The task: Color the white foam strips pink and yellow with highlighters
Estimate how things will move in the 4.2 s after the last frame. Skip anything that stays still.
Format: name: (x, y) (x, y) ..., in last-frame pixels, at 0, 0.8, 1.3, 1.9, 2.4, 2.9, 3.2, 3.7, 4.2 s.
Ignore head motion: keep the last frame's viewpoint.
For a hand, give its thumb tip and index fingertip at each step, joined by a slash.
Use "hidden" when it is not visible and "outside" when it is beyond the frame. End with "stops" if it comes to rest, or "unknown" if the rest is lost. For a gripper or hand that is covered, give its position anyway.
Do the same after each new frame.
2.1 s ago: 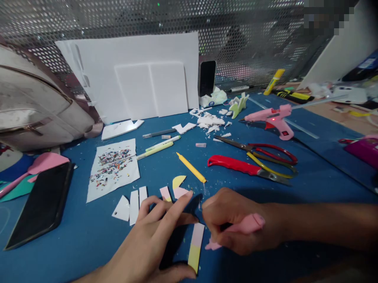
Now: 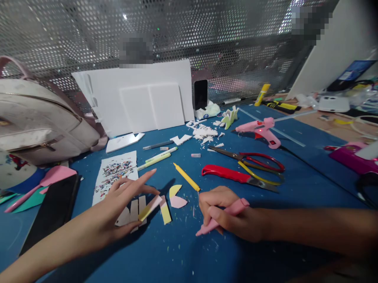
pink highlighter: (223, 217) (222, 217) (223, 217) (222, 217) (222, 217) (215, 216) stops
pink and yellow foam strip: (149, 209) (151, 213) (157, 219) (157, 214) (159, 206) stops
left hand: (136, 212)/(151, 176) (144, 212)/(162, 181) (144, 211)/(173, 189) (154, 218)/(157, 178) (161, 216)/(157, 174) (148, 234)/(146, 182) (153, 230)/(147, 180) (153, 226)/(145, 180) (155, 227)/(146, 180)

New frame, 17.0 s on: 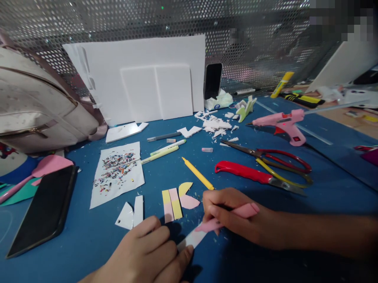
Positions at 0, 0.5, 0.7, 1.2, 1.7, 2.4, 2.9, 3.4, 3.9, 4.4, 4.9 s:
pink highlighter: (228, 219) (228, 218) (228, 219) (238, 223) (240, 234) (241, 238) (241, 238) (238, 226) (239, 228) (233, 226) (232, 221)
white foam strip: (193, 239) (193, 239) (192, 238) (198, 245) stops
left hand: (189, 274)/(191, 248) (189, 273)/(191, 249) (190, 274)/(191, 249) (187, 267)/(192, 249) (186, 270)/(192, 249) (186, 266)/(192, 249) (186, 274)/(192, 250) stops
right hand: (205, 211)/(222, 230) (205, 212)/(222, 229) (204, 216)/(222, 229) (211, 206)/(228, 232) (213, 218)/(235, 231) (217, 229)/(237, 241) (217, 231)/(240, 240) (211, 223)/(233, 236) (210, 225)/(233, 240) (209, 226)/(228, 237) (209, 218)/(227, 237)

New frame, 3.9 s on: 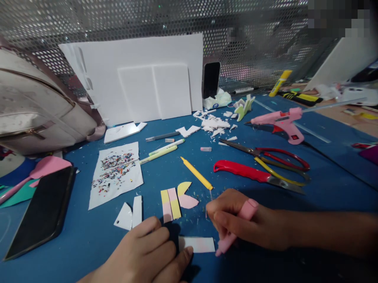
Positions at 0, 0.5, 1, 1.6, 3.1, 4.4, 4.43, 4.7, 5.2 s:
pink highlighter: (237, 227) (231, 225) (230, 220) (235, 224) (237, 229) (233, 223) (233, 223) (238, 225) (237, 226)
white foam strip: (197, 244) (197, 244) (197, 245) (197, 244) (200, 250) stops
left hand: (186, 275)/(190, 250) (188, 273)/(191, 250) (187, 276)/(191, 250) (187, 274)/(191, 250) (179, 264)/(191, 252) (183, 257)/(193, 250) (183, 257)/(193, 250) (183, 255)/(193, 248) (183, 259)/(193, 251)
right hand: (208, 225)/(231, 239) (207, 225)/(226, 235) (207, 218)/(225, 236) (207, 210)/(226, 237) (207, 219)/(229, 241) (206, 220)/(224, 237) (206, 220)/(223, 237) (208, 218)/(230, 239) (208, 217)/(229, 241)

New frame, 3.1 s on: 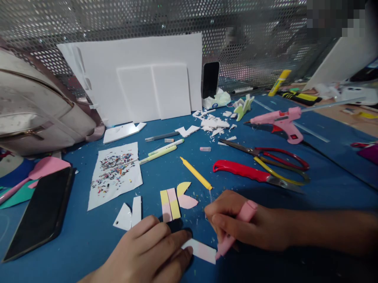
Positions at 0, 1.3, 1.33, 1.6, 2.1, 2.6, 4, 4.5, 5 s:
left hand: (179, 265)/(191, 252) (183, 257)/(193, 250) stops
right hand: (207, 219)/(229, 241) (206, 220)/(224, 237) (205, 220)/(223, 237) (207, 218)/(229, 239) (208, 217)/(229, 242) (207, 215)/(226, 242) (207, 211)/(230, 240) (206, 223)/(229, 245) (209, 232)/(231, 250)

